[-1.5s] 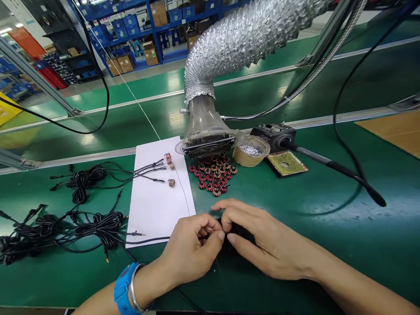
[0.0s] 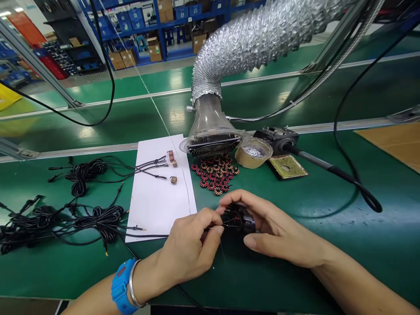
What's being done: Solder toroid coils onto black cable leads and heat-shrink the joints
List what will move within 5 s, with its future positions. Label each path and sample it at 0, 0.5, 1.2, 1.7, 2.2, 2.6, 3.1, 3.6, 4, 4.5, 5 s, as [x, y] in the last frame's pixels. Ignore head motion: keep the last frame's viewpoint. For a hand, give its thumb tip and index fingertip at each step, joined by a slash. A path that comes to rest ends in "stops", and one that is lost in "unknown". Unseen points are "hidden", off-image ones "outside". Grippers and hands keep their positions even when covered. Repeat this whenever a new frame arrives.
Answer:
round black fixture with toroid coil: [238, 220] [240, 223] [242, 230] [240, 222] [241, 226] [238, 225] [236, 224] [230, 224] [220, 227] stops
black cable with stripped leads: [157, 236] [159, 237] [159, 237] [159, 236] [159, 237] [157, 238] [156, 238] [152, 241] [140, 245] [140, 245] [136, 243]
left hand: [218, 230]/[221, 231] [227, 234]/[233, 237] [222, 230]/[225, 233] [222, 227]/[226, 230] [220, 226]/[224, 229] [217, 226]/[223, 229] [217, 223]/[222, 227] [207, 231]/[216, 219] [204, 226]/[209, 216] [202, 225]/[207, 216] [203, 225]/[206, 213]
right hand: [242, 240]/[222, 207] [238, 239]/[219, 208] [244, 219]/[236, 220] [232, 228]/[236, 235] [245, 238]/[233, 223] [246, 239]/[232, 221] [241, 239]/[232, 221] [236, 244]/[225, 218] [221, 253]/[218, 221] [224, 251]/[217, 219] [225, 238]/[221, 221]

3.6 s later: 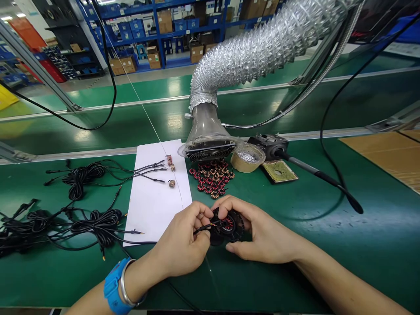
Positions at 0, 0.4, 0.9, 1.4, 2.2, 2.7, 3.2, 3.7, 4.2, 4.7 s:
round black fixture with toroid coil: [227, 226] [217, 229] [215, 229] [216, 228] [217, 232] [218, 233] [219, 232] [222, 227] [220, 232] [217, 232]
black cable with stripped leads: [151, 243] [139, 247] [139, 248] [135, 245] [143, 252] [134, 235] [134, 247] [156, 249] [154, 247] [151, 252]
left hand: [205, 233]/[213, 221] [202, 229]/[207, 219] [200, 228]/[205, 219] [201, 227]/[203, 216] [206, 244]/[209, 208] [203, 240]/[206, 214] [207, 233]/[208, 217] [222, 235]/[225, 233] [216, 240]/[222, 227] [214, 236]/[219, 229]
right hand: [233, 246]/[221, 220] [218, 255]/[215, 224] [221, 254]/[214, 222] [222, 240]/[218, 223] [223, 246]/[208, 224] [212, 259]/[208, 260] unknown

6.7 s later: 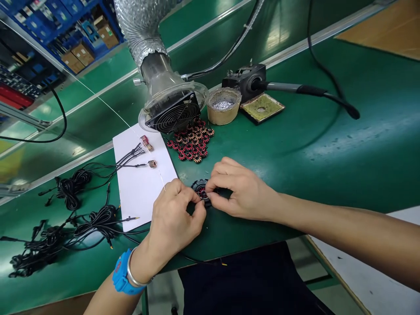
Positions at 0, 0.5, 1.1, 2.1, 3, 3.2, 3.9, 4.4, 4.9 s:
soldering iron: [286, 88] [286, 88] [286, 88] [286, 88] [286, 88] [286, 88] [286, 88] [323, 83] [243, 194]
black cable with stripped leads: [141, 231] [142, 229] [144, 229] [139, 229] [142, 228] [133, 216] [131, 232] [141, 225] [140, 225]
thin solder wire: [125, 122] [125, 122] [125, 122] [125, 122] [125, 122] [112, 125] [98, 129] [107, 120] [112, 118]
left hand: [198, 200]/[198, 203] [201, 198]/[201, 197] [202, 196]/[202, 193] [199, 197]/[202, 191] [199, 194]/[202, 194] [181, 195]/[184, 177] [181, 194]/[187, 197] [197, 202]/[200, 194] [195, 199]/[201, 195]
right hand: [211, 190]/[211, 196] [211, 189]/[210, 195] [218, 194]/[209, 193] [213, 191]/[210, 193] [213, 189]/[210, 194] [217, 188]/[212, 188] [265, 95]/[272, 83] [285, 93]/[301, 79] [217, 187]/[210, 187]

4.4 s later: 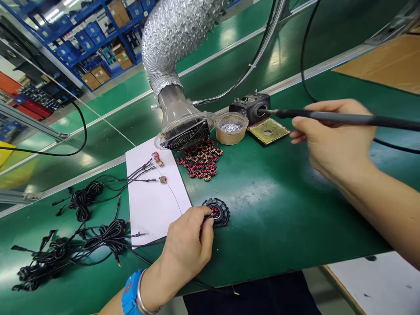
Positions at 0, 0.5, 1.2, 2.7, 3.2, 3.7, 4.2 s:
soldering iron: [328, 116] [258, 219] [246, 221] [242, 226] [304, 241] [311, 245] [307, 244]
black cable with stripped leads: [154, 242] [154, 242] [155, 240] [156, 237] [157, 237] [160, 235] [161, 234]
thin solder wire: [129, 140] [133, 138] [130, 137] [119, 163] [123, 164] [129, 166] [131, 167]
left hand: [209, 222]/[212, 213] [208, 218]/[213, 214] [208, 219]/[209, 217] [208, 220]/[211, 228] [210, 220]/[213, 224] stops
right hand: [292, 121]/[307, 110] [230, 209]/[223, 208] [226, 213]/[216, 211] [228, 218]/[211, 217] [274, 229]/[264, 204] [277, 236]/[263, 229] [274, 237]/[260, 229]

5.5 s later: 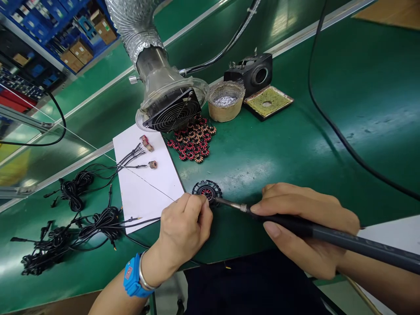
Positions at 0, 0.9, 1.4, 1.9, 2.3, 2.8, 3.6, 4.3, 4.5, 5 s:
soldering iron: [312, 230] [310, 231] [316, 231] [321, 229] [323, 225] [325, 223] [308, 220] [247, 208] [229, 206] [229, 210]
thin solder wire: [109, 157] [111, 159] [112, 159] [111, 159] [113, 159] [115, 155] [109, 155] [105, 157] [103, 154] [101, 150]
left hand: [204, 202]/[206, 204] [205, 203]/[206, 205] [205, 202]/[206, 203] [203, 200]/[204, 201] [197, 194]/[198, 195] [195, 193]/[198, 196] [196, 197]/[200, 198] [196, 198]/[200, 199] [195, 200]/[199, 203] [196, 202]/[200, 204]
right hand: [270, 222]/[256, 216] [268, 222]/[252, 216] [274, 222]/[261, 217] [274, 217]/[263, 210] [271, 212]/[263, 202] [272, 210]/[262, 198] [261, 208]/[249, 204] [220, 195]/[207, 193] [213, 196]/[195, 192] [214, 198]/[193, 195]

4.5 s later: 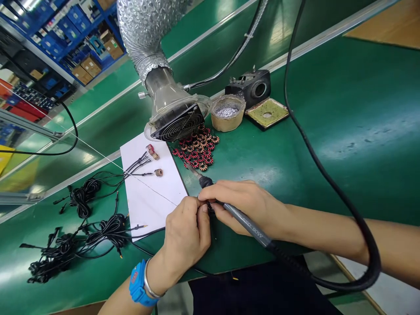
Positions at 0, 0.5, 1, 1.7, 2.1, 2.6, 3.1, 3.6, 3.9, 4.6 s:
soldering iron: [235, 214] [235, 218] [236, 218] [242, 211] [324, 220] [315, 219] [316, 226] [325, 225] [331, 222] [313, 118]
thin solder wire: [115, 164] [113, 160] [114, 157] [119, 158] [121, 161] [122, 165] [124, 164] [125, 166] [122, 164] [103, 152]
right hand: [218, 203]/[201, 200] [220, 206]/[199, 202] [218, 208]/[201, 203] [222, 203]/[207, 200] [275, 213]/[261, 197] [273, 217]/[260, 208] [274, 222]/[258, 214] [281, 220]/[266, 214] [285, 218]/[269, 209] [274, 111]/[271, 97]

